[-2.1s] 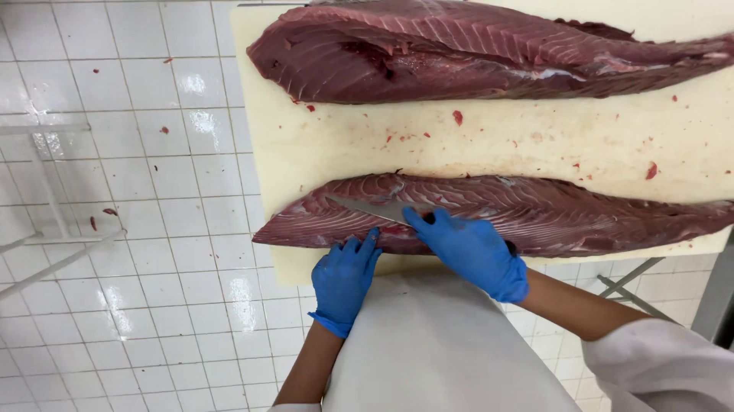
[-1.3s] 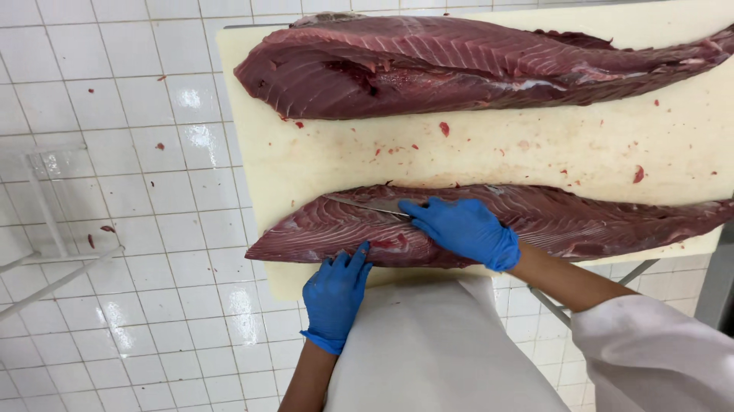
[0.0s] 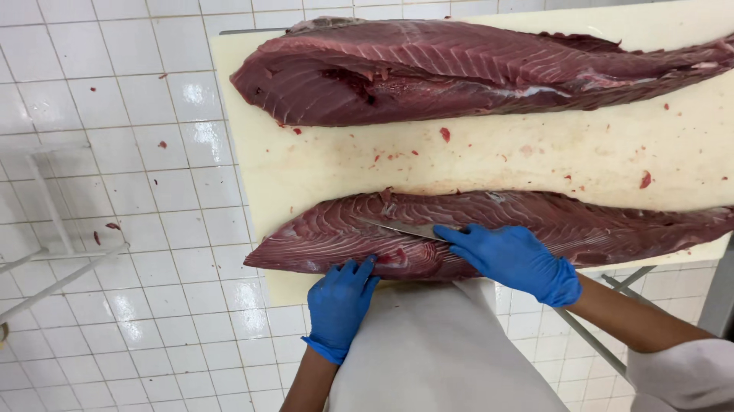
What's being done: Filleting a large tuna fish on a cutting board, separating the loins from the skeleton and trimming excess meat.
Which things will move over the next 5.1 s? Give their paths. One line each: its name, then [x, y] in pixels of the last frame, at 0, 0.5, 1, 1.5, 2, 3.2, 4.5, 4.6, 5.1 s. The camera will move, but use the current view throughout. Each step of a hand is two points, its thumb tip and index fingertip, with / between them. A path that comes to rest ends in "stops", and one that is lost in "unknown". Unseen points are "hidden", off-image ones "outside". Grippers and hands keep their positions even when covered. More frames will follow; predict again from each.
black-handled chef's knife: [420, 231] [399, 217] [383, 208] [374, 204] [451, 177] [509, 195] outside outside outside
handful of red tuna trimmings: hidden hidden [378, 195] [366, 196] [426, 162] [328, 192] outside outside hidden
left hand: [377, 274]/[369, 258] [375, 274]/[369, 257] [375, 275]/[369, 257] [373, 278]/[370, 260] [355, 248]/[340, 230] [299, 196]/[287, 193] outside outside outside
right hand: [459, 250]/[439, 228] [432, 232]/[416, 211] [414, 217]/[396, 199] [404, 211]/[390, 196] [486, 179]/[471, 182] [537, 198]/[522, 190] outside outside outside

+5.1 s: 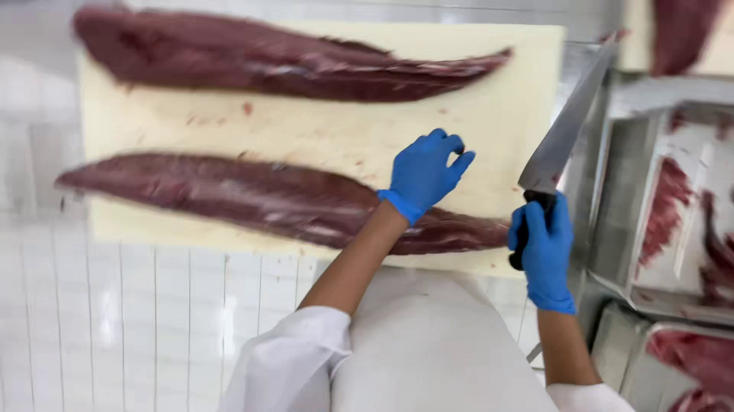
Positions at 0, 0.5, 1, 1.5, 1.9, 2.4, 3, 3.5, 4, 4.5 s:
black-handled chef's knife: [553, 158] [353, 131] [293, 154] [277, 152] [207, 205] [160, 193] [232, 206] [188, 198] [311, 175] [282, 186]
left hand: [467, 157]/[459, 153] [199, 163]/[189, 145] [208, 222]/[217, 205] [173, 202]/[174, 193] [164, 206]/[169, 200] [148, 174]/[154, 173] [180, 195]/[189, 185] [176, 185]/[183, 182] [210, 165]/[223, 147] [209, 192]/[211, 185]
right hand: [532, 205]/[531, 193] [360, 176]/[357, 160] [301, 189]/[305, 166] [286, 180]/[288, 160] [235, 224]/[227, 204] [188, 207]/[175, 194] [269, 229]/[245, 206] [219, 217]/[209, 202] [325, 210]/[322, 185] [299, 220]/[301, 195]

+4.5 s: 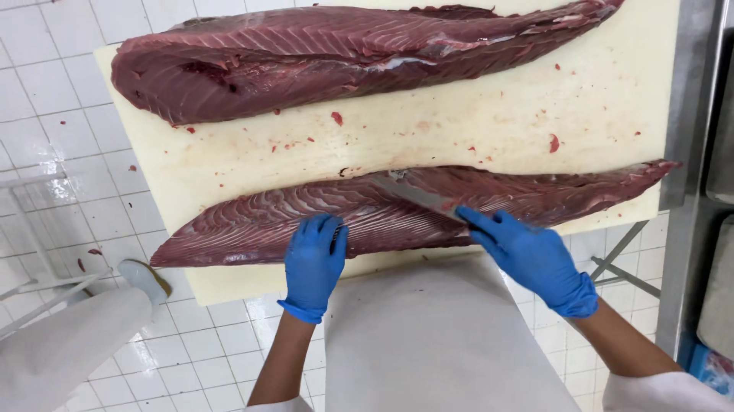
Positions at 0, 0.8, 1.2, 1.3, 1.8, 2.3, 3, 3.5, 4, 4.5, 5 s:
black-handled chef's knife: [436, 203] [410, 187] [440, 196] [426, 194] [417, 199] [409, 193] [431, 204] [413, 196] [430, 198] [467, 160] [449, 186]
left hand: [343, 228]/[341, 220] [418, 226]/[403, 206] [416, 225]/[403, 207] [415, 224]/[404, 206] [416, 225]/[405, 208] stops
right hand: [475, 235]/[463, 207] [448, 200]/[431, 186] [484, 217]/[464, 199] [466, 219]/[448, 200] [456, 228]/[439, 208] [446, 219]/[426, 199] [476, 230]/[457, 209] [457, 220]/[428, 201] [475, 224]/[447, 203] [507, 182]/[492, 160] [489, 196]/[467, 185]

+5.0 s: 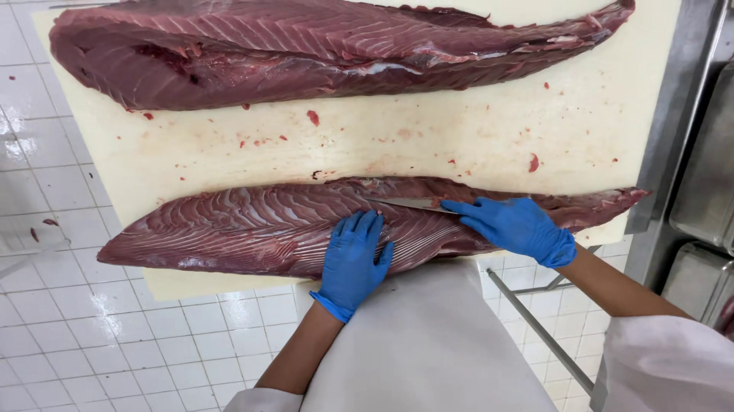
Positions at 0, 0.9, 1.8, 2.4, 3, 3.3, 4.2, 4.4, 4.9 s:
black-handled chef's knife: [428, 204] [427, 182] [406, 193] [391, 192] [483, 192] [439, 187] [680, 182] outside outside
dark tuna trimmings with sinew: hidden [388, 173] [390, 183] [382, 183] [397, 164] [397, 164] [434, 171] [523, 192] hidden
left hand: [387, 245]/[383, 219] [383, 234]/[374, 216] [358, 177]/[356, 173] [355, 174]/[348, 174] [370, 157]/[386, 143] [368, 160]/[373, 147] [461, 189]/[448, 171] [518, 197]/[520, 187] outside
right hand: [466, 219]/[445, 205] [460, 195]/[447, 182] [432, 205]/[414, 192] [414, 199]/[400, 189] [504, 200]/[488, 185] [466, 196]/[451, 185] [721, 218]/[706, 190] outside outside

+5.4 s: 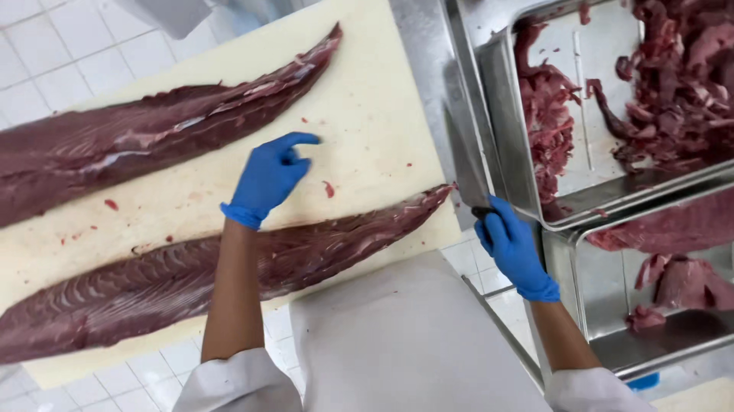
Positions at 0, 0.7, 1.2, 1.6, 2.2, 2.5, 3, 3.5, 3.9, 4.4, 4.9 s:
black-handled chef's knife: [473, 183] [491, 149] [613, 146] [337, 164] [356, 127] stops
long tuna loin with white striations: [197, 278] [197, 278] [197, 278] [197, 278] [197, 278] [191, 280] [168, 292] [166, 247] [144, 244] [164, 241] [196, 258]
left hand: [307, 166]/[318, 142] [198, 340]/[199, 334] [165, 352]/[163, 346] [159, 306]/[110, 321] [134, 357]/[110, 366] [155, 335]/[182, 311] [131, 321]/[179, 289] [175, 287]/[195, 281] outside outside outside/[26, 331]
right hand: [489, 211]/[477, 200] [501, 159]/[493, 144] [590, 137]/[595, 132] [358, 177]/[354, 145] [330, 189]/[325, 152] [212, 312]/[168, 281] [166, 303]/[132, 274] [200, 218]/[234, 217] [321, 145]/[315, 131] [63, 225]/[77, 219] [84, 265]/[97, 255]

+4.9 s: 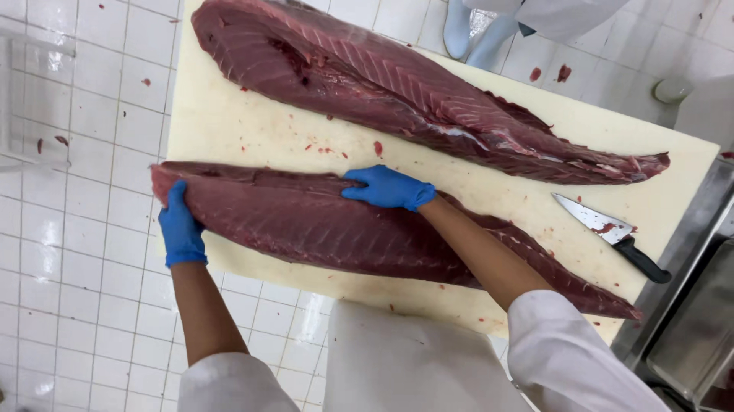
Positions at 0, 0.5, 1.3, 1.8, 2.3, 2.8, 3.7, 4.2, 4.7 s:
black-handled chef's knife: [611, 233] [612, 229] [665, 278] [518, 307] [566, 313] [618, 331] [670, 368] outside [698, 369]
long tuna loin with white striations: [378, 229] [405, 240] [405, 240] [405, 240] [405, 240] [405, 240] [405, 240] [405, 240] [434, 252]
left hand: [186, 178]/[184, 189] [264, 274]/[257, 269] [501, 320]/[491, 298] [473, 302]/[466, 286] [491, 302]/[487, 285] [517, 322]/[537, 309] [523, 304]/[538, 303] outside [559, 309]/[582, 314]
right hand: [343, 192]/[339, 183] [625, 273]/[638, 240] [671, 320]/[676, 294] [576, 334]/[546, 324] [630, 348]/[603, 334] [708, 381]/[667, 362] outside/[716, 401] outside outside/[722, 395]

